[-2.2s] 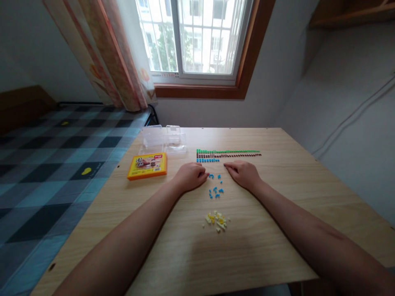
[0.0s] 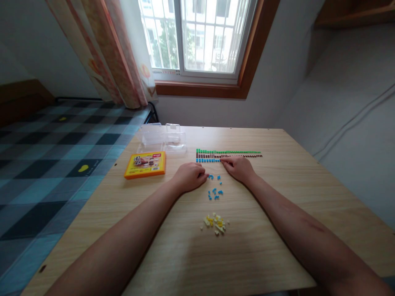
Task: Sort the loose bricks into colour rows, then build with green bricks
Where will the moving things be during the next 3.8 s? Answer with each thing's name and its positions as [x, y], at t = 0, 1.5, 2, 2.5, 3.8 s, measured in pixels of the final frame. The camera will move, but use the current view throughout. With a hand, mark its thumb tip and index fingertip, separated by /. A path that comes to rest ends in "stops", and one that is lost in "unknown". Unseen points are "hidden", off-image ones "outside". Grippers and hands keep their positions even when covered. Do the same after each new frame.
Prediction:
small blue brick: [219, 177] [220, 177] [224, 170] [223, 161] [222, 161]
right hand: [224, 162]/[220, 160] [223, 179]/[221, 180] [225, 172]/[224, 173] [226, 162]/[222, 161] [224, 161]/[220, 162]

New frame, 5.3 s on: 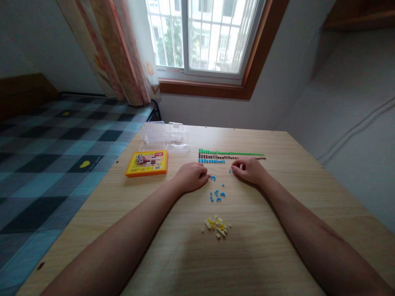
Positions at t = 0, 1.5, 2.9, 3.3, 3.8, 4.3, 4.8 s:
small blue brick: [230, 171] [227, 163] stops
small blue brick: [215, 178] [215, 178] [215, 178] [215, 178] [215, 179] [224, 173] [231, 164]
left hand: [208, 176]/[201, 181] [208, 176]/[201, 181] [209, 176]/[202, 181] [208, 176]/[202, 180] [206, 176]/[208, 177] [208, 179]/[212, 181] [207, 179]/[209, 181]
right hand: [234, 168]/[232, 170] [230, 164]/[225, 163] [230, 163]/[225, 162] [226, 170]/[219, 169] [219, 180]/[215, 182] [227, 174]/[224, 176] [233, 165]/[230, 166]

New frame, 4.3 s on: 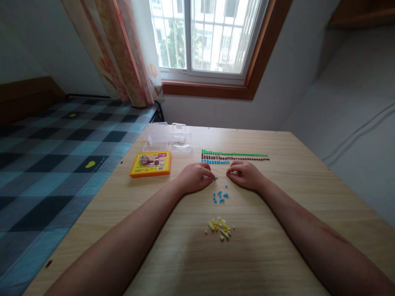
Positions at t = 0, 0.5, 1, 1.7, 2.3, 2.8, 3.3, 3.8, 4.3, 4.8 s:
small blue brick: [227, 173] [234, 165] [232, 164] stops
small blue brick: [216, 178] [216, 178] [216, 178] [216, 178] [216, 178] [216, 178] [216, 178] [216, 178] [216, 177] [238, 160]
left hand: [211, 180]/[215, 181] [210, 179]/[212, 182] [210, 177]/[211, 180] stops
right hand: [230, 174]/[227, 177] [236, 165]/[233, 166] [234, 164]/[231, 166] [236, 165]/[232, 165] [234, 163]/[230, 163] [233, 163]/[229, 164] [233, 163]/[230, 163] [231, 167]/[226, 166] [218, 178]/[217, 179] [241, 160]/[240, 162]

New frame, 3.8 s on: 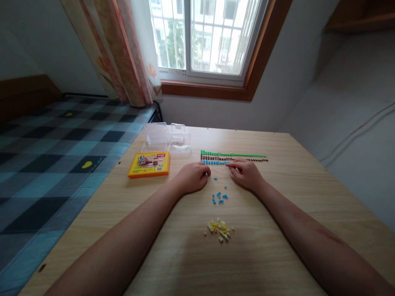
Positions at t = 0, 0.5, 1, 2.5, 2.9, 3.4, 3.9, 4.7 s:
small blue brick: [215, 178] [215, 178] [238, 161] [231, 163] stops
small blue brick: hidden hidden hidden hidden hidden hidden [212, 178] [235, 166]
right hand: [230, 168]/[225, 167] [217, 179]/[216, 180] [240, 161]/[240, 163] [234, 163]/[230, 165] [234, 163]/[230, 164] [235, 162]/[231, 163] [220, 176]/[216, 178] [236, 166]/[234, 170]

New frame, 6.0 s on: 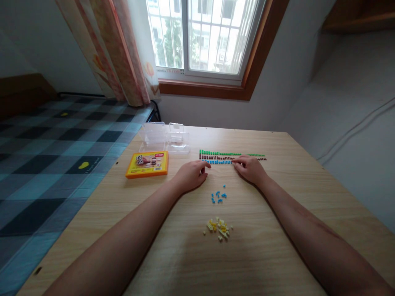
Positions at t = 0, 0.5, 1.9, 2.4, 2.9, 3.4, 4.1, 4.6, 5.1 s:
small blue brick: [223, 195] [223, 195] [223, 195] [225, 193] [226, 191] [227, 183] stops
small blue brick: [220, 201] [220, 201] [220, 201] [220, 201] [220, 201] [221, 200] [235, 182] [233, 187] [229, 181]
left hand: [204, 174]/[210, 170] [204, 174]/[210, 170] [214, 190]/[205, 187] [214, 191]/[204, 186] [216, 191]/[206, 188] [216, 179]/[205, 184] [215, 181]/[204, 184] stops
right hand: [235, 164]/[230, 163] [235, 164]/[230, 164] [232, 181]/[228, 180] [229, 194]/[223, 195] [232, 193]/[226, 194] [224, 201]/[221, 201] [237, 182]/[235, 185] [235, 189]/[235, 191] [234, 183]/[232, 183]

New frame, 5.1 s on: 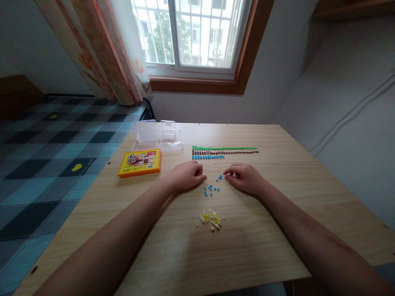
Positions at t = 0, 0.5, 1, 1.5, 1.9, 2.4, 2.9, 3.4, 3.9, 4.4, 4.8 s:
small blue brick: [222, 175] [221, 176] [221, 174] [222, 176] [222, 175] [229, 162] [226, 156] stops
tiny blue brick: [217, 180] [217, 180] [217, 180] [217, 179] [213, 185] stops
left hand: [206, 178]/[197, 179] [206, 178]/[197, 179] [204, 177]/[197, 179] [209, 179]/[218, 181] [204, 179]/[214, 185] [200, 174]/[209, 182] stops
right hand: [227, 177]/[224, 177] [224, 177]/[220, 178] [224, 175]/[219, 175] [227, 176]/[223, 177] [225, 176]/[223, 178] [231, 162]/[229, 164] [228, 156]/[227, 156] stops

